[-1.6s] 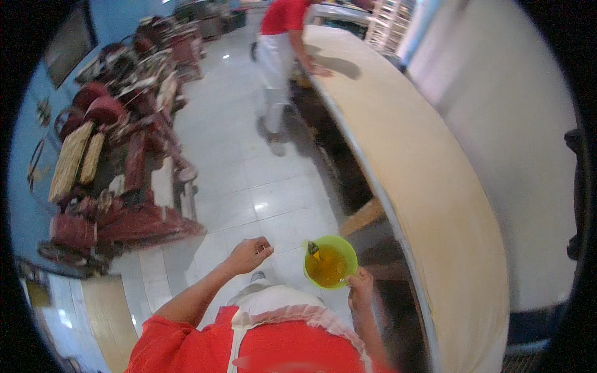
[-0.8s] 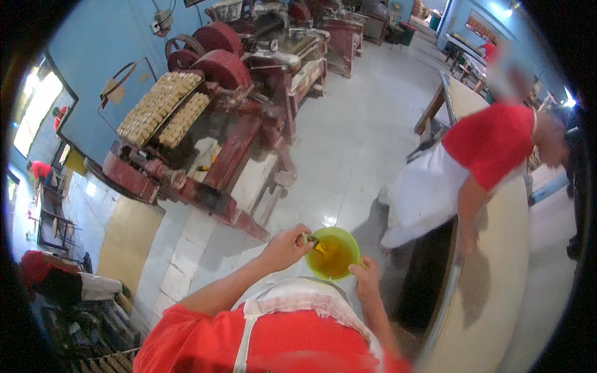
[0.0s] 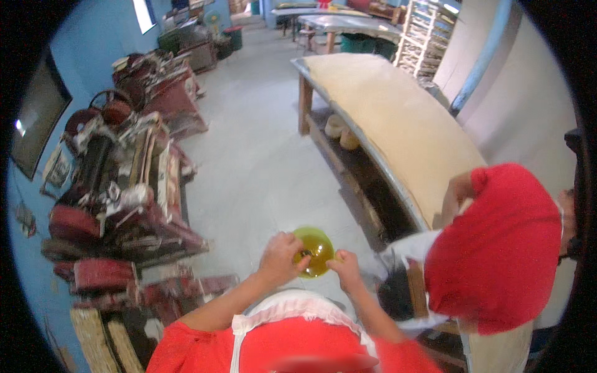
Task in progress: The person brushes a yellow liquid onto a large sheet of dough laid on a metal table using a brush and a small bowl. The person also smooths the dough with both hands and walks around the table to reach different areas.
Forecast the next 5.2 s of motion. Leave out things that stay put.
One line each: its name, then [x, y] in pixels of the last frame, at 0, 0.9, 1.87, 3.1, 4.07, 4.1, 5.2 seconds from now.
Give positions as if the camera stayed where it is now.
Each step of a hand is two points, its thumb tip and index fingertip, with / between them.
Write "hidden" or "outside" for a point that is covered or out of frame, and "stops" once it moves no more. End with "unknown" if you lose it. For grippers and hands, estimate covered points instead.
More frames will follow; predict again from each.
lime green plastic pitcher: [312, 253] [365, 142] [408, 161] [409, 140] [387, 166] stops
yellow-handled brush: [309, 253] [368, 138] [448, 163] [410, 100] [380, 110] [382, 113] [407, 153]
left hand: [306, 258]/[299, 251] [379, 116]/[376, 118] [454, 151]/[453, 152] [414, 95]/[412, 94] [386, 103]/[382, 101] [386, 106]/[382, 105] [436, 157]/[439, 156]
right hand: [328, 264]/[337, 267] [377, 153]/[379, 159] [408, 160]/[409, 163] [413, 139]/[412, 143] [381, 173]/[382, 172] [380, 174]/[381, 173] [377, 164]/[378, 167]

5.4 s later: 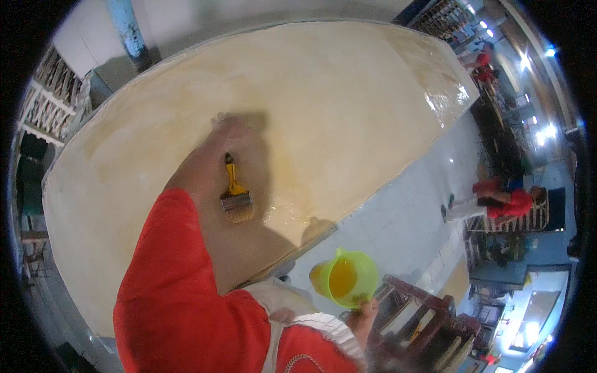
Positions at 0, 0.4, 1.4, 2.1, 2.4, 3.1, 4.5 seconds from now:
lime green plastic pitcher: [348, 278] [345, 277] [344, 282] [330, 320] [329, 333] [189, 344] [151, 280]
yellow-handled brush: [234, 189] [234, 189] [276, 200] [235, 217] [305, 199] [113, 322] [46, 246]
left hand: [251, 128]/[242, 121] [244, 131]/[235, 119] [265, 200]/[261, 205] [227, 222]/[222, 223] [298, 199]/[293, 200] [99, 339]/[104, 340] [40, 243]/[39, 243]
right hand: [362, 300]/[361, 296] [361, 298]/[360, 296] [363, 295]/[361, 293] [346, 330]/[352, 332] [343, 345]/[350, 349] [211, 350]/[213, 350] [162, 289]/[165, 286]

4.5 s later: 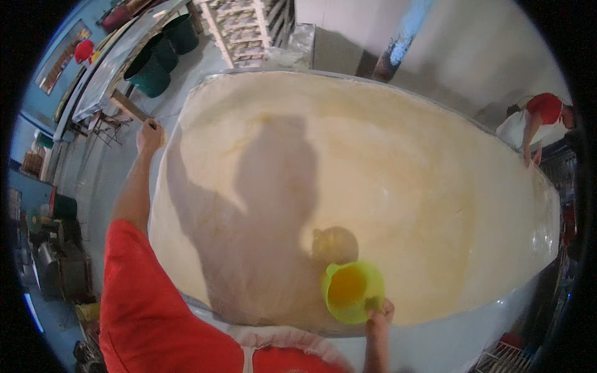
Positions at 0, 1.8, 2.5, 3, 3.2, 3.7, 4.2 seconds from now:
lime green plastic pitcher: [353, 291] [333, 338] [332, 370] outside [236, 366] [170, 333] [182, 293]
yellow-handled brush: [159, 133] [240, 190] [199, 246] [199, 287] [154, 301] [156, 337] [135, 257]
left hand: [157, 124]/[154, 123] [229, 193]/[225, 188] [203, 247]/[196, 242] [195, 285]/[196, 287] [144, 295]/[147, 296] [153, 335]/[154, 332] [125, 248]/[129, 248]
right hand: [371, 308]/[371, 305] [343, 359]/[349, 365] outside outside outside [182, 342]/[187, 348] [193, 315]/[199, 324]

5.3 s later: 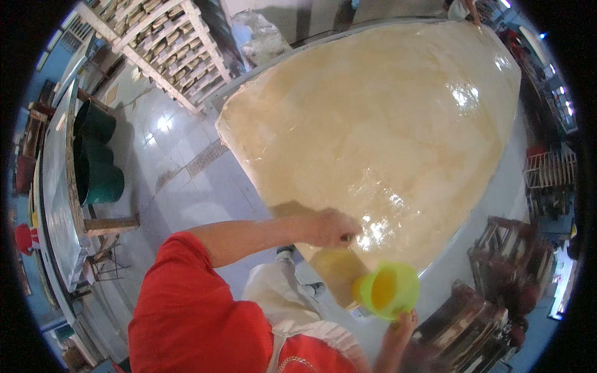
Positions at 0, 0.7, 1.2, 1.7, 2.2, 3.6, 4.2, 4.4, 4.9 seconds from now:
lime green plastic pitcher: [388, 290] [381, 329] [377, 355] [351, 358] [316, 355] [67, 243] [63, 236] stops
yellow-handled brush: [349, 237] [392, 232] [303, 246] outside [300, 366] [59, 248] [55, 240] stops
left hand: [346, 226]/[344, 221] [382, 228]/[382, 223] [297, 218]/[291, 218] [351, 364]/[348, 357] [272, 329]/[273, 318] [155, 338]/[158, 337] [143, 322]/[145, 322] [128, 311]/[129, 310] [123, 269]/[123, 265]
right hand: [400, 314]/[406, 304] [387, 354]/[390, 347] [376, 372]/[379, 366] [355, 368]/outside [328, 364]/[333, 368] [66, 237]/[68, 235] [86, 226]/[91, 222] [132, 233]/[139, 231] [221, 264]/[229, 263]

